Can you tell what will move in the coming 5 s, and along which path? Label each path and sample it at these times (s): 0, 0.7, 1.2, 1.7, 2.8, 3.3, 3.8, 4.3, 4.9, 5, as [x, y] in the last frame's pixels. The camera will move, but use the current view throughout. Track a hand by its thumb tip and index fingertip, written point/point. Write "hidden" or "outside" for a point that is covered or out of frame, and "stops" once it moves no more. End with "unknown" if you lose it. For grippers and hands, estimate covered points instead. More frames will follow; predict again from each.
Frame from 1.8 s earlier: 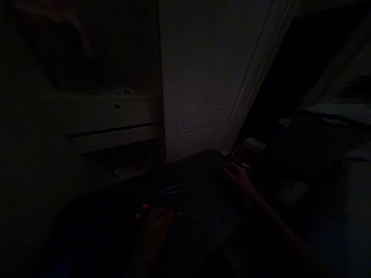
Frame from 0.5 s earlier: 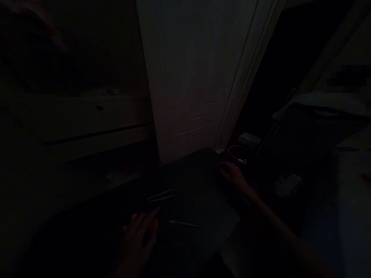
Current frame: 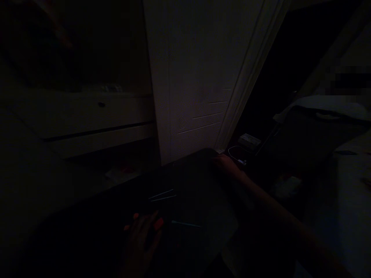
left hand: [155, 229]/[157, 215] [154, 230]/[159, 218] [153, 229]/[158, 217] [152, 229]/[156, 218] outside outside outside outside outside outside
right hand: [210, 164]/[210, 161] [208, 166]/[208, 162] [213, 162]/[213, 158] [211, 161]/[211, 157] outside outside outside outside outside outside

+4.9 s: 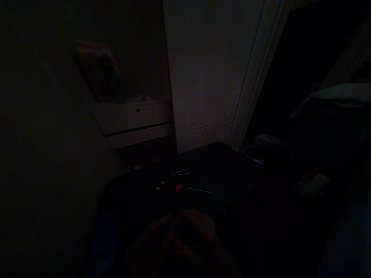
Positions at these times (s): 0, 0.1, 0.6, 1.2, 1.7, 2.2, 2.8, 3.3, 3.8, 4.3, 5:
left hand: [170, 230]/[169, 218] [170, 229]/[168, 218] [166, 226]/[164, 220] [172, 234]/[172, 221] [175, 229]/[175, 220] [170, 233]/[168, 225] [175, 234]/[176, 217] [168, 230]/[166, 221] [175, 227]/[171, 215] [172, 228]/[171, 220] [173, 231]/[169, 226]
right hand: [173, 234]/[174, 225] [173, 234]/[174, 226] [172, 245]/[168, 227] [177, 229]/[177, 223] [176, 224]/[178, 222] [174, 233]/[175, 219] [180, 232]/[177, 220] [177, 234]/[176, 221] [179, 230]/[177, 220] [176, 236]/[173, 224] [180, 221]/[178, 224]

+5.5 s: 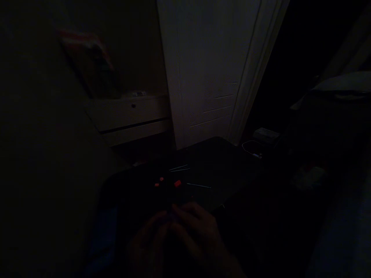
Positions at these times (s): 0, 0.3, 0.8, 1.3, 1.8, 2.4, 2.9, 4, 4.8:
small purple object: [170, 218] [175, 215] [169, 216] [174, 224] [176, 227] [178, 229] [178, 227] [172, 230] [174, 236]
left hand: [168, 220]/[164, 215] [168, 214]/[169, 208] [169, 218]/[169, 209] [169, 223]/[172, 219] [174, 222]/[178, 219] [172, 229]/[176, 218] [173, 227]/[176, 218] [172, 231]/[170, 232] [174, 239]/[176, 238]
right hand: [174, 224]/[168, 211] [177, 222]/[172, 214] [173, 229]/[165, 220] [173, 245]/[175, 219] [175, 251]/[171, 222] [175, 244]/[176, 226] [176, 235]/[172, 228] [173, 255]/[172, 239] [177, 262]/[175, 237]

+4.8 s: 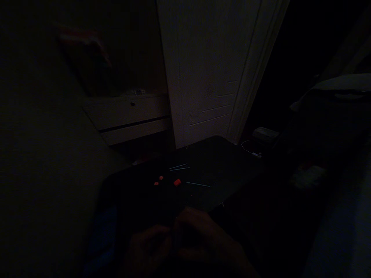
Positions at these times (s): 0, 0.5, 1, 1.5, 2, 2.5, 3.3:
small purple object: [173, 235] [179, 226] [173, 227] [176, 221] [180, 222] [180, 221] [174, 226]
left hand: [173, 238]/[175, 237] [176, 234]/[177, 220] [170, 229]/[172, 221] [165, 224]/[172, 218] [170, 229]/[182, 223] [176, 225]/[176, 219] [170, 224]/[171, 223]
right hand: [176, 260]/[174, 236] [176, 238]/[175, 231] [176, 241]/[172, 234] [169, 229]/[177, 220] [177, 222]/[180, 222] [181, 223]/[178, 223] [170, 241]/[172, 229]

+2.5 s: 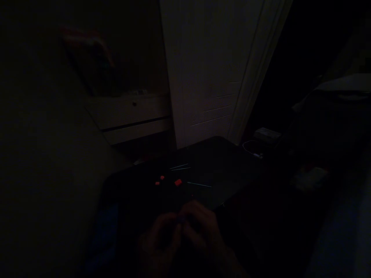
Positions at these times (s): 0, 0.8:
small purple object: [180, 220] [174, 225]
right hand: [182, 222]/[178, 222] [171, 240]/[173, 229]

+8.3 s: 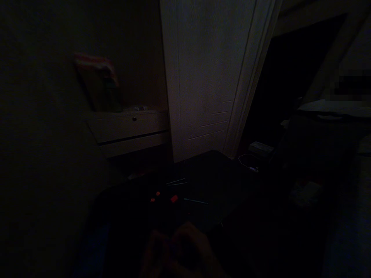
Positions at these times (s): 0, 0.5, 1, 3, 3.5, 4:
small purple object: [173, 246] [174, 247] [176, 242] [183, 241] [177, 242] [182, 236]
right hand: [164, 265]/[171, 249] [171, 257]/[167, 248] [176, 249]/[177, 243] [175, 253]/[181, 243] [180, 246]/[180, 242] [184, 231]/[183, 231]

